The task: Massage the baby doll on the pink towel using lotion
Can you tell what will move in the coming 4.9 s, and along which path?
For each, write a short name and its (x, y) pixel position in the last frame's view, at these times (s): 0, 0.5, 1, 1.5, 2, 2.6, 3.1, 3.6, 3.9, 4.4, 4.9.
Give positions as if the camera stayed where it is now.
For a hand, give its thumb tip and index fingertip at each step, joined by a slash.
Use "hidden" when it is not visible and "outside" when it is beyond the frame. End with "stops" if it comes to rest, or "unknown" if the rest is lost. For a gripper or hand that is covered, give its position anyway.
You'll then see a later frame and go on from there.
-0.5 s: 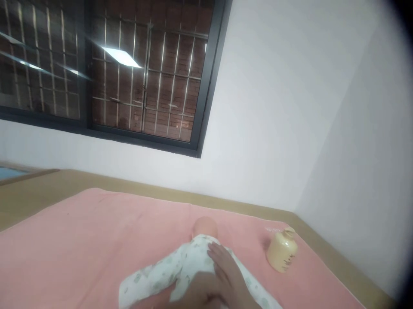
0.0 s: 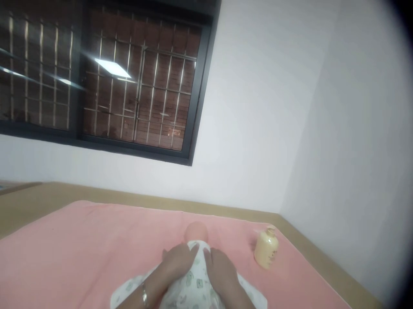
baby doll in white patterned onesie: (196, 278) (196, 278) (196, 290) (193, 292) (198, 293) (201, 294) (202, 292) (202, 292) (205, 293) (204, 293) (201, 294)
left hand: (198, 246)/(192, 250) (197, 238)/(190, 252) (192, 248)/(188, 256) (193, 244)/(189, 257) (198, 251)/(191, 257) (200, 255)/(189, 259) (202, 258)/(192, 259) (202, 253)/(193, 258) (202, 265)/(193, 263) (203, 262)/(193, 257) (205, 256)/(194, 254)
right hand: (207, 247)/(208, 255) (205, 236)/(207, 253) (204, 254)/(208, 259) (198, 252)/(201, 258) (205, 246)/(208, 262) (205, 245)/(207, 263) (206, 245)/(207, 261) (207, 244)/(208, 264) (207, 246)/(208, 261) (209, 245)/(209, 259) (208, 249)/(210, 263)

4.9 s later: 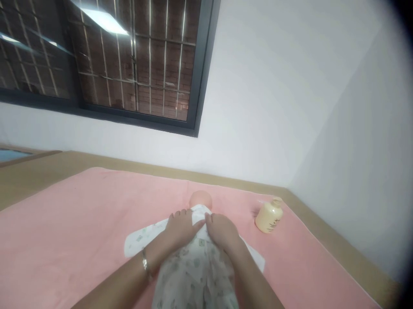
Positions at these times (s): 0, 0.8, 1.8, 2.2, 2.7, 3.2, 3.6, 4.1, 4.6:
left hand: (203, 219)/(193, 216) (200, 221)/(193, 217) (199, 214)/(192, 222) (200, 211)/(191, 222) stops

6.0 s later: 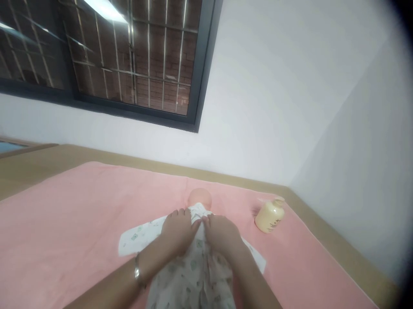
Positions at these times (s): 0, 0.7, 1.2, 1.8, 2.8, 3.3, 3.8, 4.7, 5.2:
right hand: (207, 217)/(209, 227) (209, 214)/(210, 223) (207, 216)/(207, 225) (205, 217)/(206, 224) (207, 215)/(207, 222) (208, 211)/(207, 220) (206, 226)/(205, 229) (204, 211)/(208, 218) (206, 208)/(209, 216)

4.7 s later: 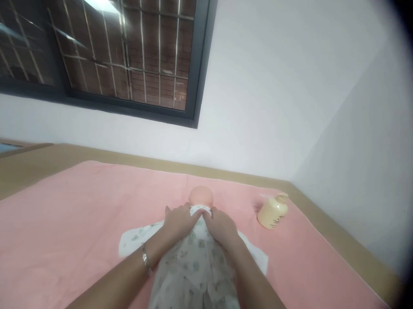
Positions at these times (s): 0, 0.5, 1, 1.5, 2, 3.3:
left hand: (203, 208)/(192, 216) (201, 209)/(192, 213) (201, 208)/(192, 213) (201, 208)/(192, 212) (200, 208)/(192, 214) (193, 220)/(192, 220)
right hand: (205, 209)/(210, 216) (207, 206)/(210, 214) (207, 206)/(210, 214) (207, 207)/(210, 213) (208, 207)/(210, 213) (208, 219)/(208, 222)

